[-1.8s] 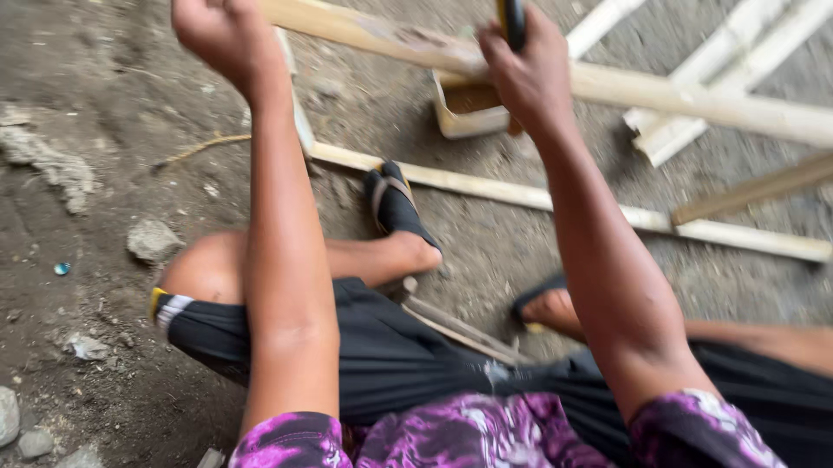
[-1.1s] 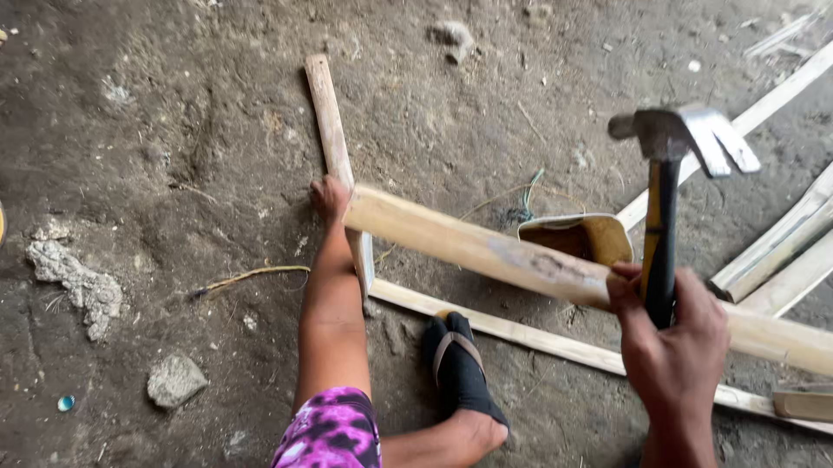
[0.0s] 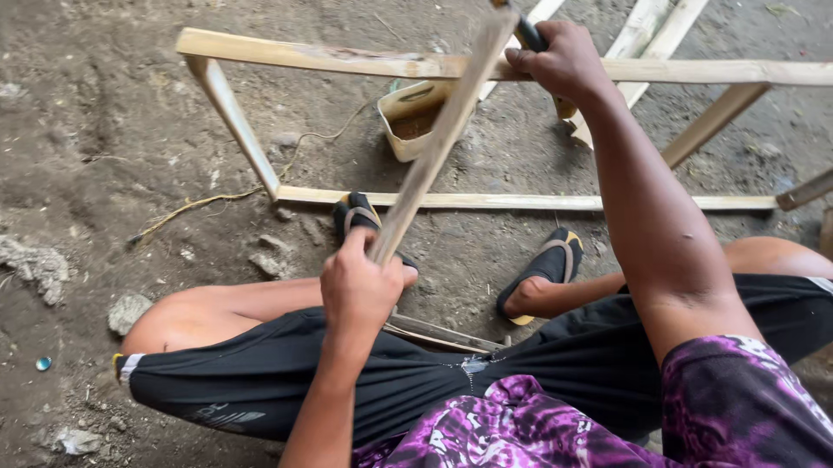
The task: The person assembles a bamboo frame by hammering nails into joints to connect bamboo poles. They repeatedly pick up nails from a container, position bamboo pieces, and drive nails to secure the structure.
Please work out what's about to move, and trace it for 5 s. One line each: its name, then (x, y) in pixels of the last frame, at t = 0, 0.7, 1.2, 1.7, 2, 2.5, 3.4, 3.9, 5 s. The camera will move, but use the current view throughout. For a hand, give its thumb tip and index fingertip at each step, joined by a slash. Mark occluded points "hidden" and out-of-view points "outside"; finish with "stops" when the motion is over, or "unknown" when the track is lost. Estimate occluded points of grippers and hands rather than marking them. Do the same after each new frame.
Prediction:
claw hammer with black and yellow handle: (531, 36) (532, 72) (533, 101) (538, 103) (553, 107) (545, 96) (530, 78) (567, 68) (563, 68)
bamboo frame: (605, 70) (622, 105) (636, 134) (633, 128) (641, 131) (635, 132) (626, 134) (640, 126) (634, 128)
short bamboo slat: (440, 140) (462, 174) (470, 169) (474, 142) (487, 147) (472, 184) hidden hidden (483, 144)
left hand: (396, 253)/(383, 240) (459, 155)/(445, 148) (478, 136)/(479, 123) (484, 124)/(486, 130) (502, 137)/(499, 137) (489, 145)/(482, 123) (489, 154)/(487, 118) (452, 124)/(457, 124) (475, 213)/(483, 209)

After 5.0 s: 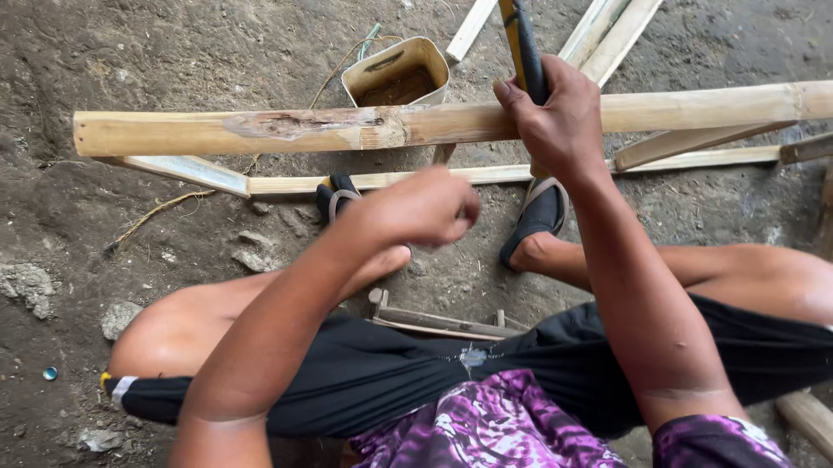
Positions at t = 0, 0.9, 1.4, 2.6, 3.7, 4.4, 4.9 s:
claw hammer with black and yellow handle: (523, 49) (564, 136) (529, 163) (593, 258) (506, 192) (503, 176) (529, 193)
bamboo frame: (612, 112) (598, 135) (596, 128) (586, 146) (565, 166) (576, 161) (579, 104)
small metal nail: hidden (456, 116) (454, 125) (454, 99) stops
left hand: (448, 222)/(457, 215) (462, 124)/(460, 116) (456, 124)/(457, 116) (450, 194)/(440, 134) (479, 205)/(420, 213) (459, 215)/(421, 176) (455, 153)/(451, 98)
right hand: (501, 87)/(524, 98) (567, 209)/(559, 207) (560, 223)/(569, 224) (625, 284)/(636, 294) (525, 225)/(520, 238) (528, 218)/(517, 246) (542, 208)/(522, 232)

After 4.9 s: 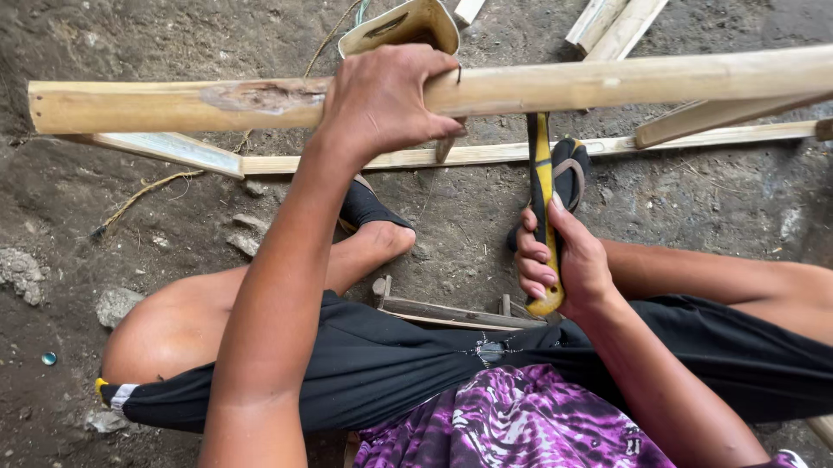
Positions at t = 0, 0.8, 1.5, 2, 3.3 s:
claw hammer with black and yellow handle: (543, 182) (537, 187) (687, 33) outside (535, 4)
bamboo frame: (609, 82) (622, 79) (612, 82) (618, 76) (626, 131)
left hand: (462, 135)/(459, 70) (467, 124)/(459, 64) (426, 98)/(416, 90) (427, 97)/(419, 87) (447, 195)/(447, 185)
right hand: (556, 199)/(532, 225) (556, 219)/(537, 244) (706, 110)/(679, 156) (636, 119)/(654, 161) (546, 21)/(530, 48)

